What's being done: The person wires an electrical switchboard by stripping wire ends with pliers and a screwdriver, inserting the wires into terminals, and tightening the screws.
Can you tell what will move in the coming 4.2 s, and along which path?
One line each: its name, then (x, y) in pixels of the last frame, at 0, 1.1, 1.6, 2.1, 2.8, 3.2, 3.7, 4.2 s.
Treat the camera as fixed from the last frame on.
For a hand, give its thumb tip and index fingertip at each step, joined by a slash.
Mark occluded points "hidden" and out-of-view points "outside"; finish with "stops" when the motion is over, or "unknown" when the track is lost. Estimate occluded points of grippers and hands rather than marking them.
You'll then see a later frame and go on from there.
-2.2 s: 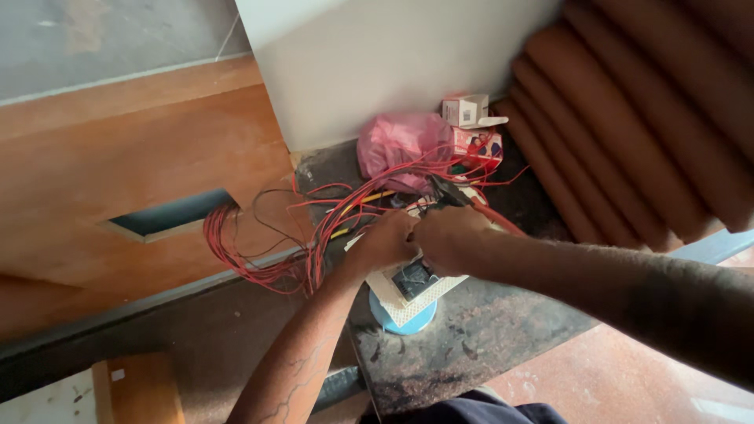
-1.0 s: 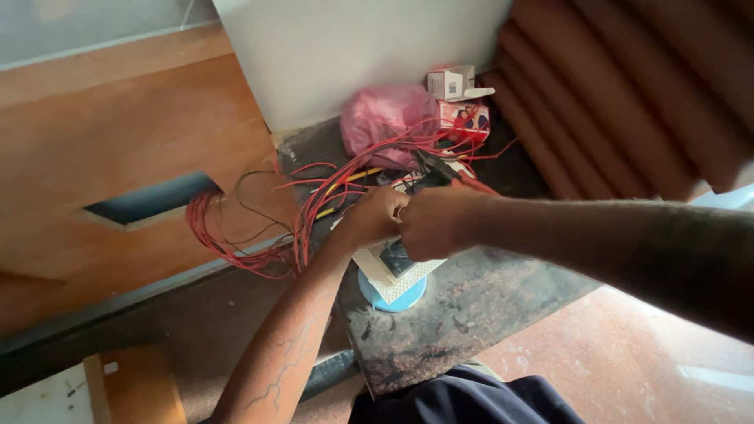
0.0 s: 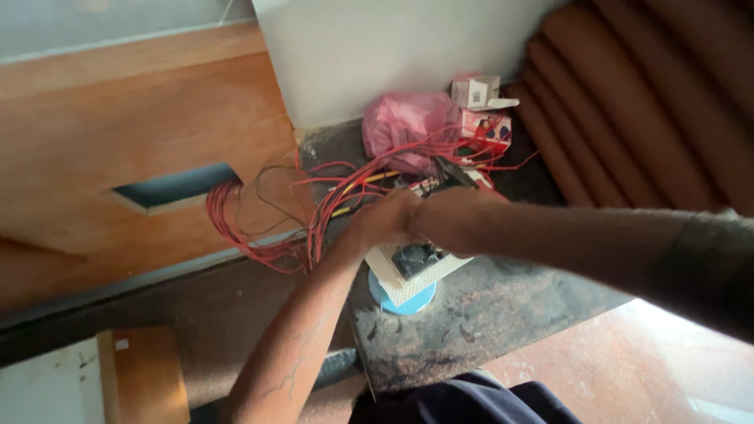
red-handled pliers: (471, 181) (471, 181) (471, 181) (471, 181) (471, 181) (486, 186) (512, 185) (489, 228)
yellow screwdriver: hidden hidden hidden (506, 216) (524, 223) (537, 216) stops
white switchboard with black switches: (422, 249) (413, 250) (413, 250) (429, 225) (446, 215) stops
short red wire: hidden hidden hidden hidden (424, 233) (423, 222) (398, 218) (424, 203)
left hand: (430, 236)/(429, 223) (428, 219)/(424, 213) (420, 230)/(418, 219) (422, 235)/(428, 224) (420, 238)/(409, 229) (414, 216)/(400, 217) (386, 221)/(375, 217) (406, 194)/(404, 199)
right hand: (443, 242)/(441, 236) (420, 226)/(420, 225) (433, 236)/(434, 233) (443, 263)/(448, 252) (458, 305)/(449, 284) (486, 223)/(495, 194) (511, 221)/(502, 228) (483, 285)/(466, 287)

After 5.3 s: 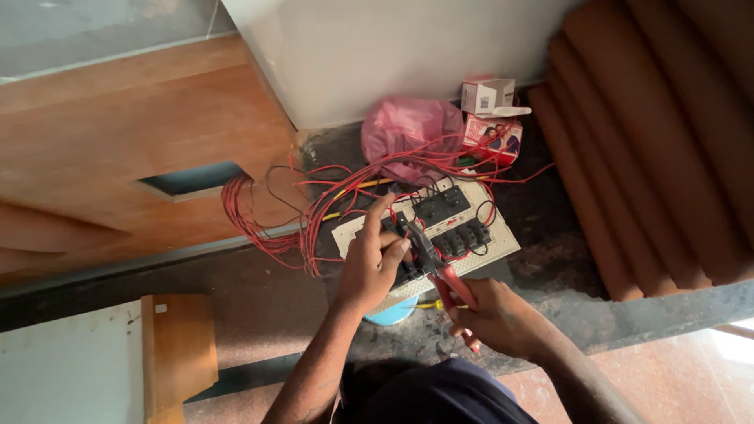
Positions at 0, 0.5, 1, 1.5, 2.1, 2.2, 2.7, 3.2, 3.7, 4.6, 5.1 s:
red-handled pliers: (441, 273) (435, 269) (437, 256) (460, 251) (485, 219) (511, 216) (446, 226) (488, 214) (503, 229) (478, 244) (470, 243)
short red wire: (409, 240) (409, 240) (410, 233) (407, 231) (413, 230) (413, 228) (401, 226) (406, 232) (404, 233) (431, 226) (432, 233)
left hand: (404, 243)/(388, 195) (404, 243)/(397, 195) (399, 228)/(399, 229) (382, 210)/(391, 217) (396, 200)/(393, 197) (385, 200)/(386, 201) (377, 206)/(375, 195) (402, 214)/(395, 221) (336, 216)/(325, 209) (427, 223)/(433, 214) (434, 226)/(440, 229)
right hand: (454, 323)/(448, 314) (443, 300)/(444, 311) (435, 283)/(450, 275) (459, 275)/(446, 278) (478, 238)/(469, 226) (500, 239)/(493, 227) (452, 258)/(456, 254) (481, 246)/(472, 231) (503, 252)/(499, 259) (479, 269)/(470, 260) (478, 267)/(472, 246)

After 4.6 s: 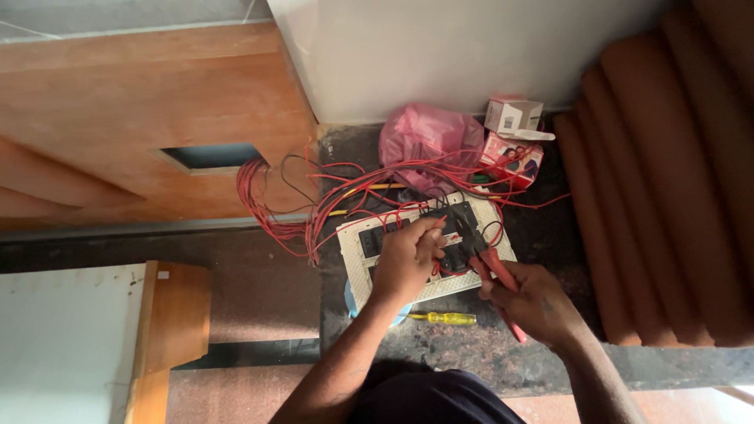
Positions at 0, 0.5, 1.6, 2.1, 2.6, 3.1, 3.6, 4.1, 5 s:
red-handled pliers: (483, 261) (474, 261) (470, 260) (497, 223) (471, 197) (464, 220) stops
short red wire: (438, 236) (439, 244) (442, 242) (437, 241) (437, 235) (423, 233) (427, 235) (420, 237) (435, 247)
left hand: (435, 233)/(442, 225) (442, 237)/(447, 241) (450, 246)/(435, 253) (448, 230)/(435, 234) (438, 235)/(442, 225) (393, 221)/(390, 213) (403, 206)/(399, 192) (420, 220)/(421, 215) (433, 238)/(432, 234)
right hand: (480, 286)/(473, 276) (479, 285)/(477, 263) (475, 290)/(477, 287) (485, 243)/(489, 228) (454, 228)/(466, 202) (441, 226)/(436, 220) (447, 221)/(444, 217) (438, 225)/(439, 211) (446, 242)/(446, 237)

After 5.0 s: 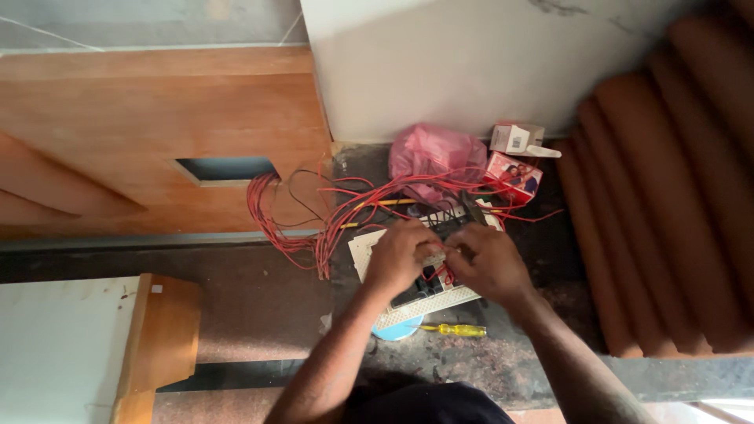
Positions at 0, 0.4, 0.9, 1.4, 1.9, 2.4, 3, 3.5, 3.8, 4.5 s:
right hand: (451, 252)/(451, 248) (458, 254)/(454, 251) (453, 262)/(449, 249) (457, 256)/(449, 259) (452, 258)/(453, 268) (449, 262)/(447, 249) (454, 258)/(450, 254) (455, 263)/(448, 252) (446, 250)/(452, 262) (446, 252)/(449, 247)

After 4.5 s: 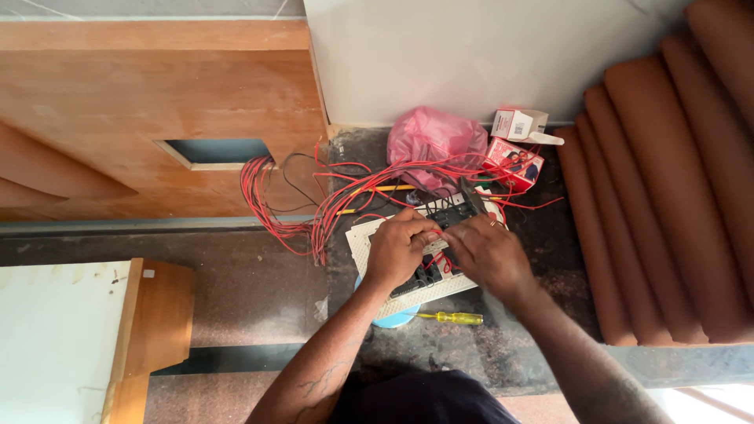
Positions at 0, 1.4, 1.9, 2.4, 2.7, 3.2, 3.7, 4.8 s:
yellow screwdriver: (450, 317) (479, 224) (452, 207) (447, 205) (445, 205) (430, 214) (431, 216) (440, 212)
short red wire: (436, 245) (415, 231) (415, 228) (415, 230) (413, 230) (413, 228) (411, 225) (420, 221)
left hand: (434, 234)/(438, 227) (411, 229)/(411, 221) (413, 230)/(413, 221) (414, 232)/(415, 221) (411, 233)/(414, 221) (412, 232)/(413, 218) (414, 228)/(413, 218) (421, 220)/(417, 211)
right hand: (447, 237)/(450, 232) (461, 227)/(468, 217) (441, 208)/(447, 193) (437, 206)/(441, 192) (434, 209)/(439, 196) (424, 210)/(445, 202) (422, 218)/(421, 205) (426, 219)/(429, 228)

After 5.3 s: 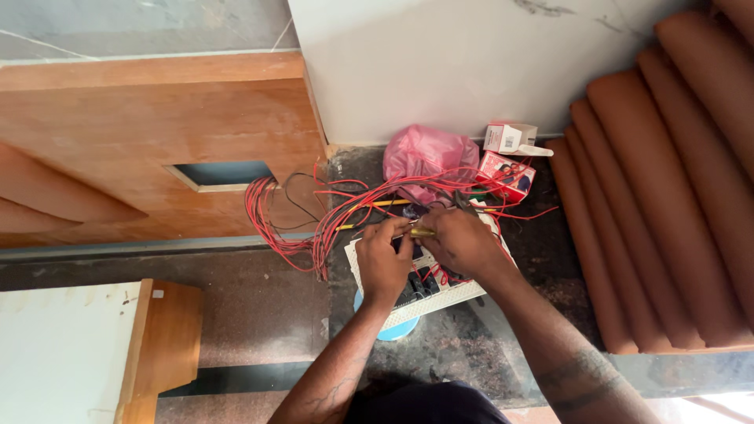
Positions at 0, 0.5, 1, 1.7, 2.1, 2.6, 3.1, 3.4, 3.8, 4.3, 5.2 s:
yellow screwdriver: (421, 232) (441, 219) (440, 221) (435, 220) (436, 223) (430, 223) (436, 217) (436, 213) (435, 216) (439, 213) (427, 215)
short red wire: (412, 245) (423, 243) (428, 246) (425, 245) (423, 248) stops
left hand: (408, 234)/(405, 222) (419, 253)/(416, 246) (424, 243)/(420, 244) (420, 240)/(419, 236) (419, 237)/(420, 232) (413, 246)/(414, 233) (401, 241)/(408, 231) (402, 242)/(408, 234) (402, 242)/(408, 233) (403, 242)/(409, 233) (401, 238)/(407, 218)
right hand: (419, 241)/(421, 233) (426, 233)/(430, 229) (429, 233)/(433, 235) (425, 230)/(429, 229) (426, 231)/(431, 229) (422, 226)/(423, 219) (428, 232)/(431, 233) (428, 231)/(434, 233) (427, 232)/(434, 233) (429, 227)/(435, 231) (422, 229)/(430, 234)

